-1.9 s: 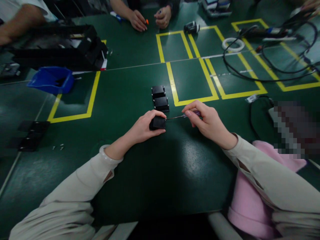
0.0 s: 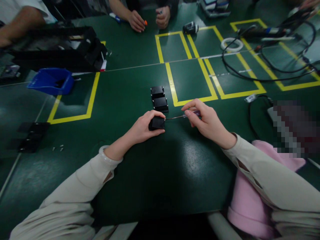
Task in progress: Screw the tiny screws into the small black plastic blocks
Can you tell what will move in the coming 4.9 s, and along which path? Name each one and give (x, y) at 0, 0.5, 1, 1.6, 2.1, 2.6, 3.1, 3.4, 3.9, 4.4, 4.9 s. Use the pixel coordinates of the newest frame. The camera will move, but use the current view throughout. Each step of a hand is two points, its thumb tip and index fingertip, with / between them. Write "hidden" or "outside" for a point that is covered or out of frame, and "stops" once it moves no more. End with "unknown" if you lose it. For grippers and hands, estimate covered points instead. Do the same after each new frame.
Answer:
small purple-handled screwdriver: (185, 116) (185, 116) (185, 115) (186, 114) (170, 110) (163, 106) (165, 108) stops
left hand: (164, 131)/(164, 119) (165, 131)/(164, 118) (164, 131)/(163, 119) (164, 131)/(164, 120) (160, 132)/(159, 120) (160, 130)/(158, 118) (159, 122)/(155, 125) (161, 122)/(156, 124) stops
right hand: (184, 113)/(184, 113) (184, 113)/(184, 113) (185, 112)/(184, 112) (185, 111)/(189, 112) (165, 111)/(169, 110) (158, 106)/(157, 101) (159, 108)/(160, 103) (163, 108)/(160, 104) (165, 108)/(160, 105) (161, 109)/(162, 106) (165, 109)/(161, 108)

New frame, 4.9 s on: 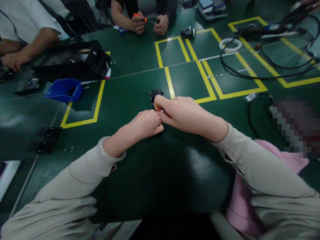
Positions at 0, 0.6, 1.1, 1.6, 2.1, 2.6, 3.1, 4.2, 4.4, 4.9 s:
small purple-handled screwdriver: (162, 111) (164, 110) hidden hidden hidden (167, 105) (170, 86) (169, 116) stops
black plastic block cover: hidden hidden hidden hidden hidden (157, 129) (154, 127) (151, 126) (152, 125) (152, 129)
left hand: (159, 124)/(158, 125) (159, 123)/(156, 125) (159, 124)/(158, 125) (161, 124)/(160, 122) (161, 124)/(159, 123) (161, 123)/(157, 125) (100, 127)/(97, 130) (155, 135)/(154, 121) (155, 134)/(153, 124) (159, 136)/(157, 125)
right hand: (161, 111)/(158, 110) (158, 110)/(159, 107) (157, 109)/(158, 106) (160, 113)/(156, 109) (164, 110)/(157, 106) (165, 104)/(159, 102) (170, 79)/(167, 83) (170, 133)/(165, 125) (170, 134)/(165, 124) (167, 140)/(162, 123)

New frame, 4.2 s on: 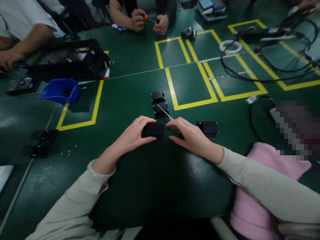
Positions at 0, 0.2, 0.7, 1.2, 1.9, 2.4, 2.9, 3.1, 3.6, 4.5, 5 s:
small purple-handled screwdriver: (172, 119) (172, 119) (171, 117) (170, 122) (183, 106) (182, 107) (181, 108) (182, 108) (181, 109) (178, 113) (176, 115)
black plastic block cover: (155, 130) (156, 130) (160, 135) (167, 136) (182, 119) (182, 122) (181, 122) (181, 122) (181, 122) (177, 126) (173, 129)
black plastic block base: (156, 136) (157, 136) hidden hidden (156, 129) (154, 128) (156, 129) (156, 129) (153, 131) (121, 151) (88, 163)
left hand: (157, 138)/(156, 123) (157, 136)/(155, 126) (161, 139)/(160, 128) (168, 149)/(165, 127) (154, 134)/(154, 125) (153, 133)/(153, 124) (155, 136)/(154, 125) (154, 135)/(154, 123) (150, 137)/(153, 124) (124, 158)/(127, 147) unknown
right hand: (173, 136)/(168, 127) (173, 136)/(167, 126) (170, 143)/(166, 126) (172, 143)/(167, 132) (177, 130)/(184, 114) (176, 132)/(182, 116) (175, 133)/(181, 116) (175, 133)/(181, 116) (175, 133)/(181, 117) (173, 136)/(176, 122) (172, 139)/(174, 124)

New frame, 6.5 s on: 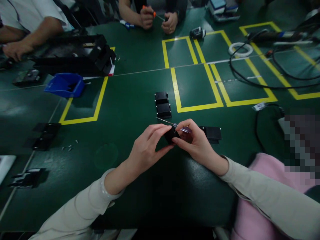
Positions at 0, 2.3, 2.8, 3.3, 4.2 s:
small purple-handled screwdriver: (178, 127) (160, 101) (160, 101) (161, 113) (161, 114)
black plastic block cover: (171, 135) hidden (20, 183) (22, 177) (22, 176)
black plastic block base: (26, 178) (26, 178) (26, 178) (26, 178) (15, 186)
black plastic block with screws: (163, 109) (161, 112) (161, 113) (162, 124) (162, 125)
right hand: (173, 140)/(178, 132) (165, 111)/(160, 108) (165, 111)/(161, 108) (167, 123)/(162, 121) (169, 124)/(162, 122)

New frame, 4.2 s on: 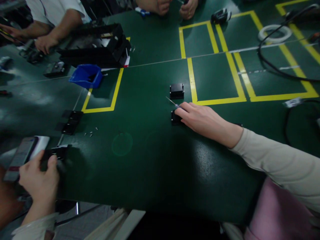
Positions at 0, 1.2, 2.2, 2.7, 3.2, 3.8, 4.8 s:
small purple-handled screwdriver: (178, 106) (178, 122) stops
black plastic block cover: (55, 153) (61, 146) (60, 146) (59, 146) stops
black plastic block base: (58, 158) (62, 151) (61, 151) (61, 151) (62, 150) (62, 150) (58, 151)
black plastic block with screws: (178, 117) (176, 130) stops
left hand: (58, 156)/(42, 151) (57, 150)/(51, 141) unknown
right hand: (184, 117)/(177, 114) (184, 131)/(178, 130) (184, 132)/(177, 130) stops

